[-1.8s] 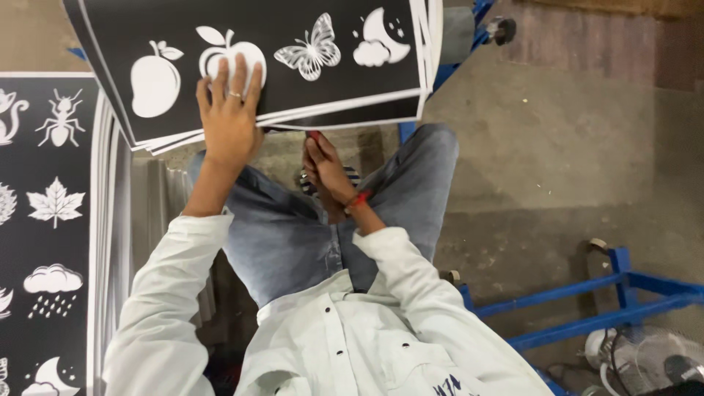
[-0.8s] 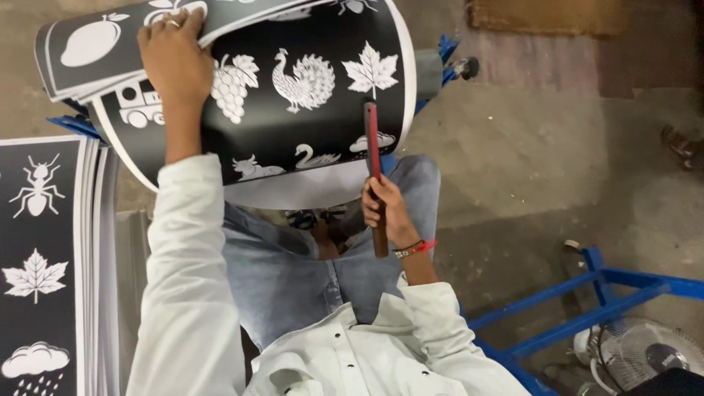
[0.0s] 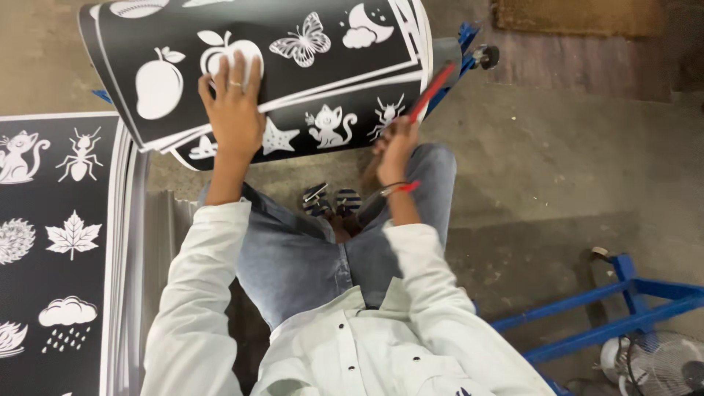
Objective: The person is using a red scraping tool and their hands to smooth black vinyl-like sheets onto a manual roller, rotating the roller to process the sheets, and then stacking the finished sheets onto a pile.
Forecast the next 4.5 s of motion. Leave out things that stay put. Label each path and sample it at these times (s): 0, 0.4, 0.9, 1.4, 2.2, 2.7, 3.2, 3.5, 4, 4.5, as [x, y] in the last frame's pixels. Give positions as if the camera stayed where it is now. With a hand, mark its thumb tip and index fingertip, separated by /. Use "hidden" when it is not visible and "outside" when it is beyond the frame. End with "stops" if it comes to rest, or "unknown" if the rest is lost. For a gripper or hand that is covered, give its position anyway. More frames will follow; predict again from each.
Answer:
red scraping knife with wooden handle: [409, 121] [324, 166] [371, 145] [392, 148] [328, 157] [378, 151] [406, 149] [422, 119] [328, 136] [401, 144]
bunch of black sheets with white pictures: [253, 49] [262, 52] [173, 4] [239, 49] [255, 39] [174, 13] [244, 52] [254, 40] [206, 19] [190, 6]
roll of black printed sheets: [308, 123] [308, 123] [287, 81] [325, 137] [329, 123] [292, 83] [339, 131] [339, 131] [300, 96] [295, 83]
left hand: [252, 102]/[253, 55] [255, 115]/[257, 66] [207, 29]/outside [241, 125]/[237, 83] [239, 93]/[236, 49] [205, 40]/outside [237, 131]/[233, 83] [251, 92]/[255, 47] [219, 59]/[214, 22] [223, 35]/outside
right hand: [403, 116]/[395, 124] [310, 150]/[311, 163] [369, 146]/[364, 157] [388, 146]/[382, 155] [321, 150]/[324, 163] [375, 152]/[369, 164] [402, 148]/[396, 157] [416, 113]/[408, 122] [321, 137]/[321, 154] [396, 144]/[389, 155]

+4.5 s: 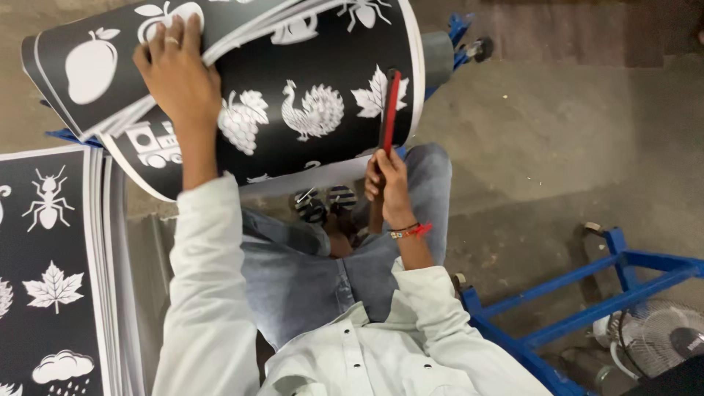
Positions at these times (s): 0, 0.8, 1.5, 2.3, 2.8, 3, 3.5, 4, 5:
red scraping knife with wooden handle: [385, 151] [388, 144] [350, 153] [426, 135] [402, 140] [400, 138] [340, 172] [371, 144] [356, 168]
bunch of black sheets with white pictures: [165, 38] [237, 73] [133, 40] [227, 76] [247, 59] [233, 75] [235, 83] [241, 80] [134, 22]
roll of black printed sheets: [275, 105] [309, 145] [280, 92] [315, 135] [315, 135] [315, 135] [315, 135] [315, 135] [265, 65]
left hand: [199, 62]/[191, 19] [242, 127]/[240, 79] [190, 43]/[192, 22] [229, 127]/[217, 87] [250, 108]/[249, 69] [241, 129]/[240, 88] [235, 133]/[235, 92] [235, 126]/[238, 83] [185, 21]/[185, 8]
right hand: [380, 151]/[374, 162] [385, 125]/[381, 130] [346, 156]/[345, 169] [424, 132]/[413, 141] [399, 129]/[390, 138] [399, 136]/[388, 141] [330, 155]/[328, 152] [376, 131]/[371, 132] [352, 168]/[352, 181]

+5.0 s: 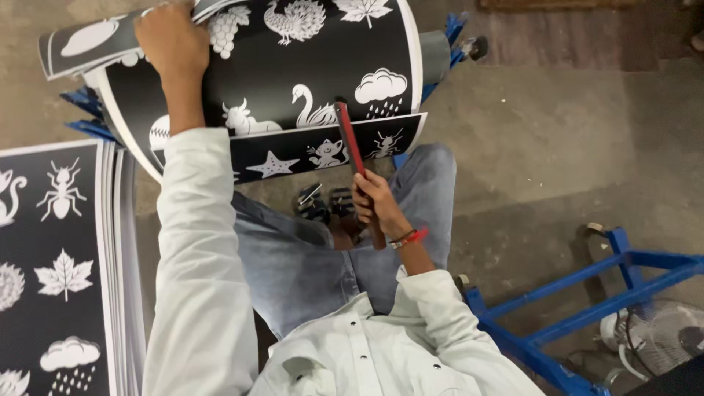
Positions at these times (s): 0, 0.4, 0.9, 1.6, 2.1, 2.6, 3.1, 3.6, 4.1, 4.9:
red scraping knife with wooden handle: [361, 176] [381, 167] [412, 123] [298, 158] [399, 250] [390, 268] stops
bunch of black sheets with white pictures: [137, 27] [155, 63] [196, 70] [225, 74] [237, 77] [273, 117] [279, 129] [290, 122] [255, 151] [286, 106]
roll of black printed sheets: [269, 72] [278, 113] [300, 124] stops
left hand: [189, 26]/[189, 13] [211, 82]/[191, 37] [195, 113]/[187, 68] [224, 116]/[220, 82] [223, 116]/[229, 74] [260, 198]/[270, 169] [235, 229]/[249, 186] [222, 217]/[211, 201] [110, 212]/[108, 206] [64, 184]/[48, 180]
right hand: [357, 175]/[357, 188] [378, 171]/[375, 183] [408, 119]/[400, 130] [288, 134]/[286, 147] [375, 262]/[377, 255] [448, 100]/[423, 106] [407, 163]/[405, 157] [346, 227]/[344, 225] [416, 113]/[418, 102] [511, 76]/[544, 41]

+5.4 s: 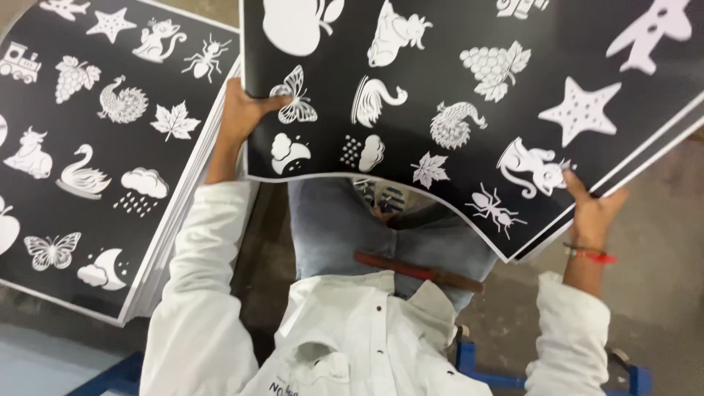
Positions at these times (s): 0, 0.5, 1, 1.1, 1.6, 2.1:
bunch of black sheets with white pictures: [451, 77] [442, 108] [458, 73] [459, 63] [445, 66] [295, 46]
left hand: [291, 101]/[281, 83] [249, 116]/[246, 101] [282, 136]/[273, 113] [287, 123]/[277, 105] [273, 120]/[265, 105] [177, 164]/[162, 154]
right hand: [564, 177]/[593, 161] [613, 212]/[652, 193] [531, 216]/[541, 202] [523, 208]/[534, 198] [524, 206]/[536, 198] [492, 111]/[500, 116]

